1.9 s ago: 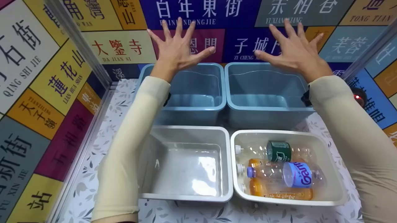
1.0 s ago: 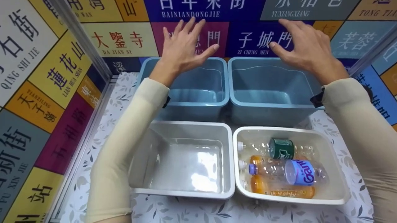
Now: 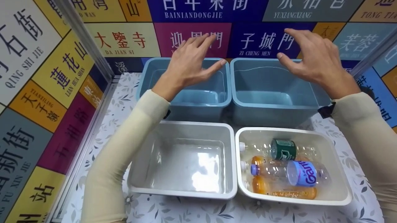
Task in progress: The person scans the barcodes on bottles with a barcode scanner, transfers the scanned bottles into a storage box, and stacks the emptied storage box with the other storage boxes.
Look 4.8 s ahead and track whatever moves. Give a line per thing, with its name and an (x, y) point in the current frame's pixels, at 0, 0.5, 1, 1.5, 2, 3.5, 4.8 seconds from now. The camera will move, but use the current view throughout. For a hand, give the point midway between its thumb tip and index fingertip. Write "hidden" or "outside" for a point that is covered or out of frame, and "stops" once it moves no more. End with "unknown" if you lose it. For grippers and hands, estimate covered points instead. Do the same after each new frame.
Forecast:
left hand: (224, 47) (228, 55) (232, 62) (234, 66) (235, 71) (242, 98) (249, 114)
right hand: (287, 40) (290, 46) (292, 53) (294, 59) (289, 68) (294, 86) (299, 97)

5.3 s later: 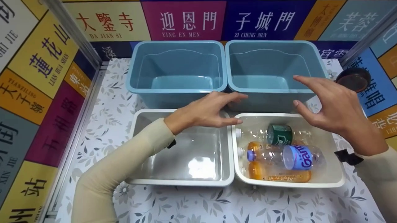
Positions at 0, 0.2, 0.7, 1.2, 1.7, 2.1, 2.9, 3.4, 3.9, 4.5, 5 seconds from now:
clear water bottle with green label: (277, 134) (277, 134) (277, 134) (277, 134) (277, 134) (277, 134) (277, 134) (288, 132) (297, 123) (308, 111) (318, 101)
left hand: (248, 107) (248, 109) (248, 114) (246, 117) stops
right hand: (298, 88) (298, 91) (296, 100) (287, 120) (285, 130) (281, 134) (275, 135) (286, 132) (298, 125) (310, 112) (320, 100)

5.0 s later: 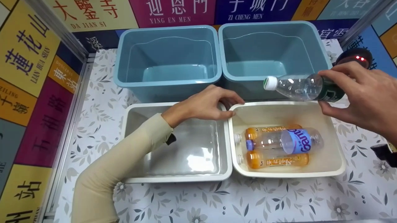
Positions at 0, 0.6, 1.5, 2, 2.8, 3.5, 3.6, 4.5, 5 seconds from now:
clear water bottle with green label: (319, 87) (335, 79) (350, 73) (362, 69) (363, 67) (360, 66) (359, 66) (358, 64) (359, 62)
right hand: (320, 86) (342, 78) (358, 72) (367, 66) (371, 64) (366, 62) (365, 63) (362, 61) (364, 59)

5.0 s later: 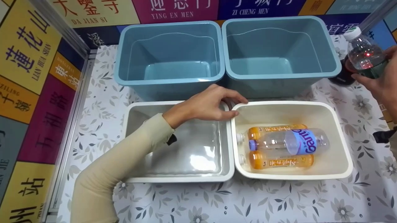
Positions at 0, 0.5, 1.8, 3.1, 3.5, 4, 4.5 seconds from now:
clear water bottle with green label: (369, 60) (367, 52) (314, 35) (288, 38) (283, 41) (279, 42) (274, 45)
right hand: (375, 56) (373, 45) (322, 33) (294, 35) (289, 37) (286, 40) (281, 42)

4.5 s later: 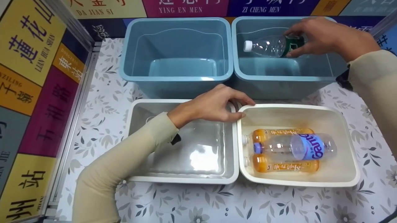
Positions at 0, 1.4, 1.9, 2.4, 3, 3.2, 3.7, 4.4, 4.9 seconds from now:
clear water bottle with green label: (285, 46) (277, 66) stops
right hand: (292, 43) (290, 41) (291, 43) (298, 41) (307, 51) (306, 54) (310, 64) (313, 86) (309, 101)

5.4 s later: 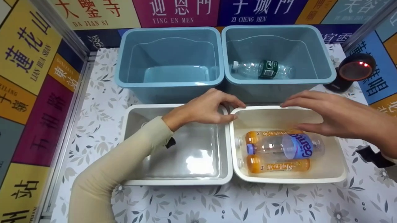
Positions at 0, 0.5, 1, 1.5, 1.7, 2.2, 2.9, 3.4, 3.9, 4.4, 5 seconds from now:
clear Ganten bottle with purple label: (287, 146) (287, 146) (287, 146) (287, 146) (287, 146) (286, 144) (294, 139) (304, 129) (317, 121) (337, 97) (346, 92)
right hand: (291, 117) (286, 128) (284, 132) (281, 136) (278, 140) (274, 145) (281, 140) (295, 130) (306, 119) (326, 95) (331, 87)

